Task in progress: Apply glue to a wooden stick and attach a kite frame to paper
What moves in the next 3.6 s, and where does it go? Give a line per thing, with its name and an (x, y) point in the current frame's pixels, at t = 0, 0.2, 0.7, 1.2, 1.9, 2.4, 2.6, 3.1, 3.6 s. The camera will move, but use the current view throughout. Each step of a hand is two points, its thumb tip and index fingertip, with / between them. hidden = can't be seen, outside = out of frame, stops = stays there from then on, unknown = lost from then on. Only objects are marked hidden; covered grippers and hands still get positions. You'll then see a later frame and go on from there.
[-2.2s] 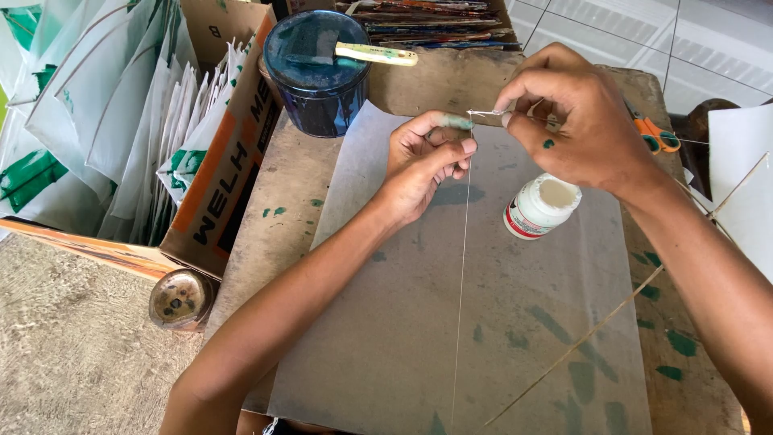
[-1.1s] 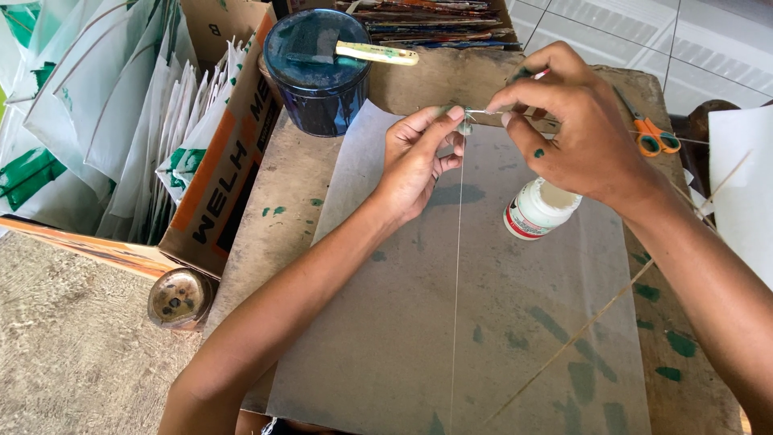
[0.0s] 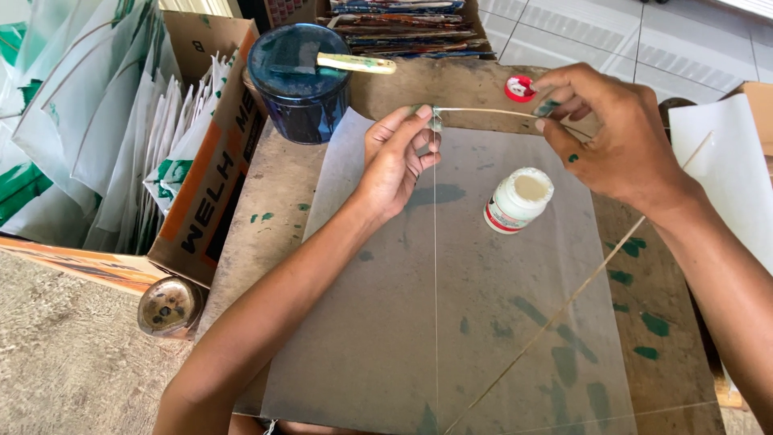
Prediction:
bamboo and string kite frame: (599, 268) (613, 271) (609, 275) (608, 268) (598, 244) (449, 193) (422, 178) (493, 188) (552, 169)
white glue jar with red label: (518, 201) (518, 201) (518, 201) (518, 201) (518, 201) (518, 201) (518, 201) (551, 170) (570, 91)
left hand: (430, 112)/(427, 127) (429, 117)/(433, 127) (616, 173)/(611, 177) (610, 152)/(614, 163) (623, 115)/(629, 111) outside outside outside (514, 21)/(518, 31)
right hand: (543, 122)/(534, 84) (557, 116)/(547, 74) (550, 106)/(553, 48) (534, 122)/(552, 63) (630, 96)/(672, 27) outside (585, 198)/(645, 119) (528, 194)/(596, 119) (546, 109)/(617, 58)

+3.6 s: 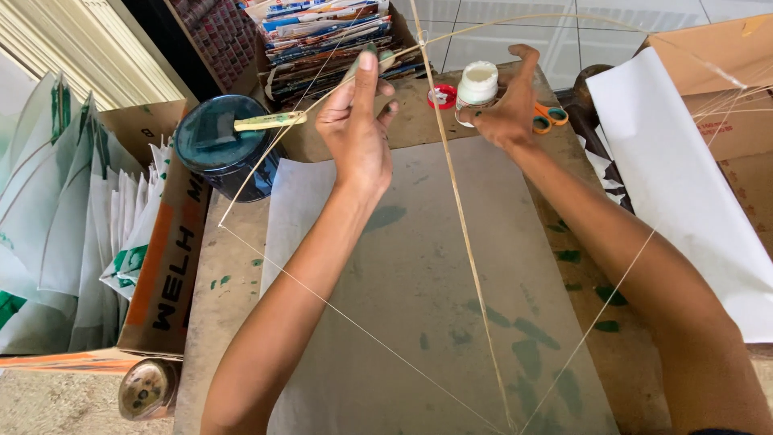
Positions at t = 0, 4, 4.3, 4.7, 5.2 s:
bamboo and string kite frame: (454, 181) (412, 217) (412, 232) (415, 237) (417, 244)
white glue jar with red label: (476, 94) (489, 156) stops
right hand: (461, 116)/(508, 54) (499, 301)/(509, 278) (496, 305)/(506, 294) (507, 300)/(517, 290) (518, 297)/(534, 292)

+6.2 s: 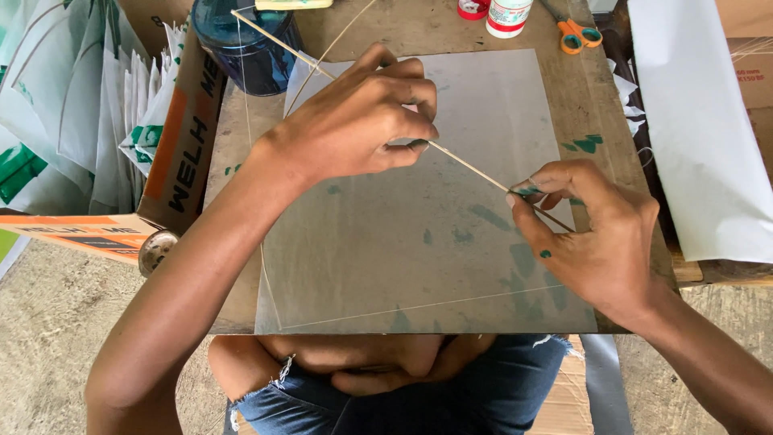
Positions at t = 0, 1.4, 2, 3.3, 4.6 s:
bamboo and string kite frame: (432, 145) (428, 177) (424, 181) (425, 191) (424, 195)
left hand: (423, 149)/(427, 142) (420, 182)/(415, 181) (411, 183)/(418, 183) (420, 193)/(420, 191) (419, 199)/(424, 196)
right hand: (521, 190)/(539, 185) (487, 216)/(496, 196) (469, 223)/(477, 197) (471, 235)/(472, 213) (472, 238)/(471, 217)

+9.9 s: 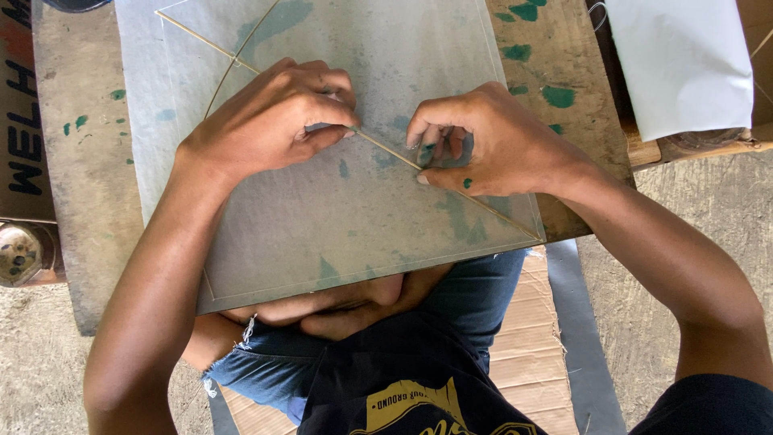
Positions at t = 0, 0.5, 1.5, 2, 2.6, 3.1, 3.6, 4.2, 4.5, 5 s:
right hand: (421, 178)/(412, 153) (419, 178)/(410, 151) (422, 178)/(406, 164) (424, 177)/(408, 165) (458, 203)/(428, 166) (501, 224)/(462, 187) (508, 228)/(466, 195) (513, 231)/(472, 198) stops

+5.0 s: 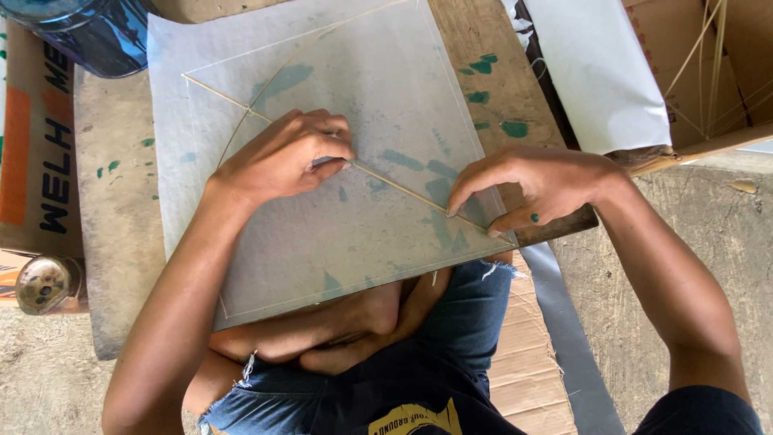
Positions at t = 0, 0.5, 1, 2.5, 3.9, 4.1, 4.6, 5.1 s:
bamboo and string kite frame: (353, 161) (352, 165) (354, 163) (351, 168) (353, 177) (355, 177) (357, 179) (349, 181)
left hand: (345, 164)/(349, 167) (343, 164)/(353, 170) (342, 160)/(357, 165) (342, 163)/(356, 172) (340, 167)/(340, 180) (343, 169)/(343, 180) (341, 172)/(343, 182) (345, 178)/(344, 191)
right hand: (488, 240)/(447, 217) (485, 236)/(440, 220) (493, 237)/(439, 222) (458, 225)/(415, 209) (356, 102)/(343, 62) (362, 79)/(355, 37) (359, 103)/(351, 56) (375, 186)/(353, 133)

